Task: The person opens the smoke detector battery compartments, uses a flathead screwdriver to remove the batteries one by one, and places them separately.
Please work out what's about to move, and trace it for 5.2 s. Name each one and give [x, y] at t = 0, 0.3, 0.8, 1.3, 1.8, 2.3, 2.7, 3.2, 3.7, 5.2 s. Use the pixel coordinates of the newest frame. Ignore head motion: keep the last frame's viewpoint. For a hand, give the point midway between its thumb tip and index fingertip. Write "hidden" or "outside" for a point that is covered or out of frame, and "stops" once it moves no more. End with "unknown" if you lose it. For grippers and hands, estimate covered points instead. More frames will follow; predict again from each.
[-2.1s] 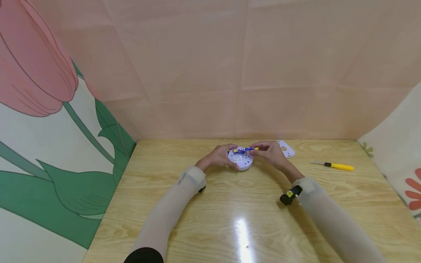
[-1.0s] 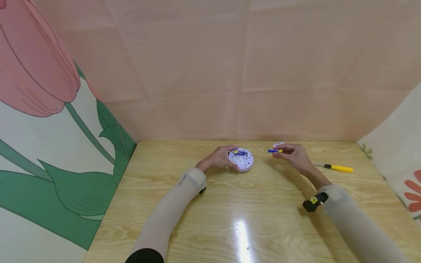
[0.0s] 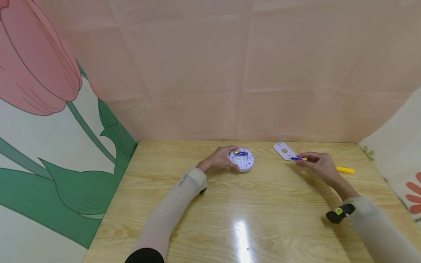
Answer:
blue and yellow battery: hidden [305, 162] [309, 166] [312, 169] [312, 170] stops

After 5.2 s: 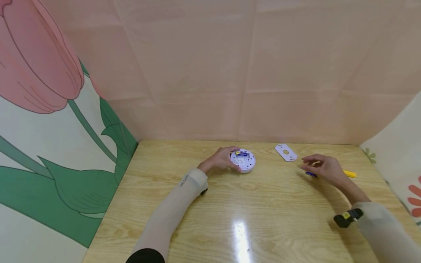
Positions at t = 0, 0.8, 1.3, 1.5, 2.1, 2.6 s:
right hand: [311, 164] [300, 161] [291, 158] [286, 157] [271, 155] [261, 154]

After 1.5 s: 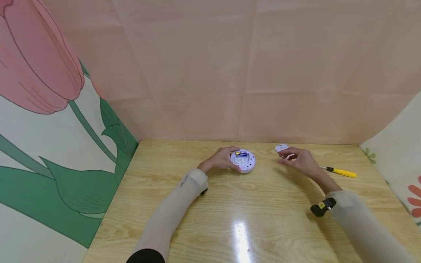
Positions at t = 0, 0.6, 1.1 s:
right hand: [286, 157] [271, 155] [261, 154]

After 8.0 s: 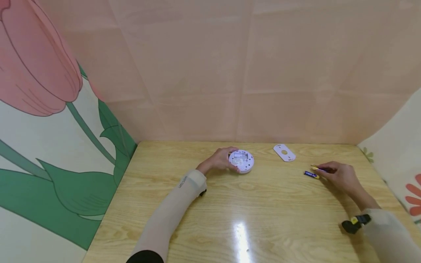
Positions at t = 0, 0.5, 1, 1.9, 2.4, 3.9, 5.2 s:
white battery cover plate: [285, 153] [285, 153] [285, 153] [285, 153] [284, 152] [282, 152] [263, 154]
right hand: [325, 171] [329, 173] [326, 169] [302, 153] [296, 155] [293, 156] [274, 158]

